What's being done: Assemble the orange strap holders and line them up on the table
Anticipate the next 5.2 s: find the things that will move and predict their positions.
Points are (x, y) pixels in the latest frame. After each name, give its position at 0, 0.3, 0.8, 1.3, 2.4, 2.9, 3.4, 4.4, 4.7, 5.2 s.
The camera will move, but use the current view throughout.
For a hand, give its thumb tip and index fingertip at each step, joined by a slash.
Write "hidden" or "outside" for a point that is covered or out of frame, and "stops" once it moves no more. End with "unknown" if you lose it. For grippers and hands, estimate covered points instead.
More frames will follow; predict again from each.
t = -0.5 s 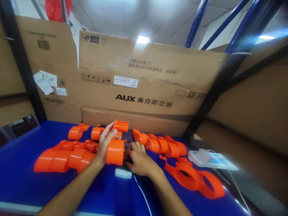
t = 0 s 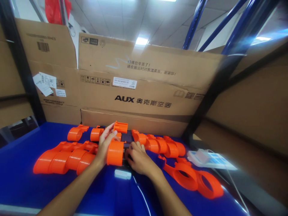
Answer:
orange plastic ring holder: (116, 148) (115, 148) (120, 157) (121, 158) (125, 157) (122, 153) (119, 152) (127, 161) (128, 162) (123, 161)
small metal blade: hidden hidden (141, 133) (140, 134) (134, 132) (125, 128) (123, 127) hidden hidden hidden
glossy black insert: hidden hidden hidden hidden hidden hidden (132, 159) (133, 135) (131, 135) (126, 134)
left hand: (116, 130)/(115, 122) (116, 131)/(114, 123) (122, 134)/(122, 129) (123, 135)/(123, 132) (125, 136)/(124, 130) (122, 133)/(121, 128) (120, 132)/(119, 128) (129, 140)/(126, 131) (129, 143)/(126, 132) (127, 139)/(123, 133)
right hand: (129, 156)/(128, 157) (130, 154)/(130, 154) (144, 134)/(142, 134) (143, 134)/(141, 136) (141, 136)/(137, 136) (136, 141)/(134, 136) (132, 166)/(137, 159) (138, 140)/(136, 132) (137, 142)/(134, 133) (145, 139)/(141, 135)

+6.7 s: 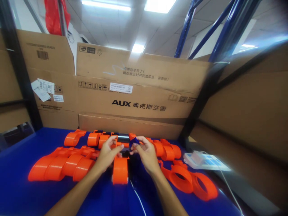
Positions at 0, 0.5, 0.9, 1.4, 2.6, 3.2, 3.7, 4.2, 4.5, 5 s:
orange plastic ring holder: (121, 165) (119, 166) (117, 163) (118, 164) (120, 165) (120, 165) (118, 175) (119, 174) (117, 172) (110, 164)
small blue side plate: (134, 143) (137, 141) (137, 140) (132, 142) (130, 144) (129, 144) (131, 148) (126, 146) (123, 145) (105, 136)
left hand: (123, 143)/(119, 137) (123, 143)/(119, 137) (120, 141)/(117, 135) (122, 142)/(119, 137) (123, 142)/(120, 137) (124, 142)/(121, 138) (127, 148)/(126, 137) (129, 149)/(129, 141) (124, 144)/(125, 138) (104, 136)/(115, 129)
right hand: (134, 142)/(135, 139) (136, 141)/(138, 136) (137, 139)/(139, 136) (133, 141)/(133, 138) (131, 148)/(129, 147) (130, 149)/(129, 149) (136, 143)/(131, 134) (130, 145)/(133, 145) (132, 142)/(132, 143) (116, 180)/(110, 179)

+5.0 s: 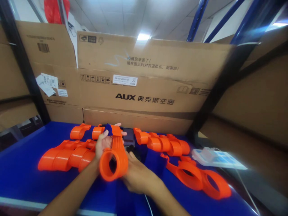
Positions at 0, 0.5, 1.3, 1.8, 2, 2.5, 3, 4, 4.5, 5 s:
orange plastic ring holder: (114, 158) (114, 157) (120, 165) (125, 157) (133, 151) (134, 151) (135, 148) (128, 139) (131, 137) (127, 134)
small blue side plate: (108, 130) (109, 129) (124, 136) (118, 132) (121, 135) (123, 136) (123, 138) hidden hidden hidden
blue plastic cover: hidden (118, 195) (135, 145) (135, 136) (135, 136) (136, 138) (137, 138) (134, 144) (138, 140) (139, 126)
left hand: (108, 130)/(119, 123) (107, 129)/(121, 125) (125, 135)/(132, 133) (120, 132)/(125, 129) (123, 135)/(121, 127) (126, 137)/(122, 127) (126, 139)/(122, 125) (125, 139)/(120, 129) (126, 141)/(122, 124) (127, 141)/(122, 123)
right hand: (120, 173)/(114, 171) (123, 175)/(116, 171) (143, 133)/(138, 135) (138, 140)/(138, 131) (139, 141)/(136, 132) (136, 142)/(133, 133) (137, 143)/(137, 129) (131, 149)/(135, 133) (134, 146)/(140, 129) (150, 136)/(138, 127)

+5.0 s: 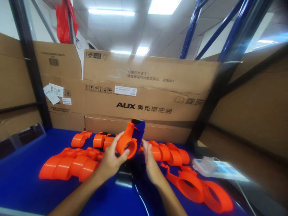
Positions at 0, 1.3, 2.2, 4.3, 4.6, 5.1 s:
orange plastic ring holder: (127, 142) (88, 140) stops
orange plastic ring holder: (80, 140) (77, 140) (128, 156) (117, 161) (118, 163) (121, 167)
small metal blade: hidden hidden hidden hidden (132, 161) (140, 141)
left hand: (127, 150)/(122, 132) (86, 129)/(82, 126) (133, 167)/(134, 151) (118, 140)/(118, 142) (120, 142)/(119, 143) (123, 143)/(125, 145)
right hand: (149, 145)/(138, 136) (156, 143)/(141, 140) (144, 141)/(141, 137) unknown

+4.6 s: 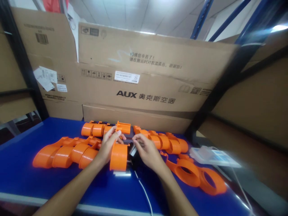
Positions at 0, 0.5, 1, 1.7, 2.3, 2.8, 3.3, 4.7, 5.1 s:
orange plastic ring holder: (119, 152) (122, 155) (122, 156) (123, 157) (124, 154) (124, 157) (124, 158) (128, 160) (126, 160)
small metal blade: (133, 150) (141, 130) (141, 131) (138, 132) (135, 127) (135, 129) (131, 131) hidden hidden
left hand: (121, 131)/(120, 132) (125, 132)/(126, 134) (125, 132)/(126, 136) (127, 134)/(127, 136) (125, 132)/(125, 134) (126, 134)/(127, 135) (130, 137)/(129, 135) (132, 141)/(132, 136) (131, 142)/(131, 138)
right hand: (135, 139)/(134, 141) (145, 132)/(147, 126) (145, 132)/(146, 129) (141, 134)/(142, 131) (144, 133)/(142, 130) (143, 134)/(140, 133) (140, 136)/(137, 136) (137, 140)/(133, 133) (137, 139)/(132, 135)

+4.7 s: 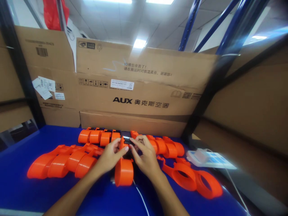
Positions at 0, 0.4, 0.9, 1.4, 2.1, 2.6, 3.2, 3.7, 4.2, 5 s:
glossy black insert: (128, 140) (127, 140) (123, 137) stops
left hand: (128, 147)/(128, 141) (127, 147)/(127, 143) (123, 142)/(123, 142) stops
right hand: (133, 145)/(129, 139) (133, 144)/(128, 140) (141, 141)/(139, 139) (136, 151)/(138, 148) (138, 155)/(136, 147) (137, 146)/(137, 146) (136, 137)/(135, 138) (133, 140)/(137, 135) (130, 143)/(132, 142) (131, 147)/(130, 149)

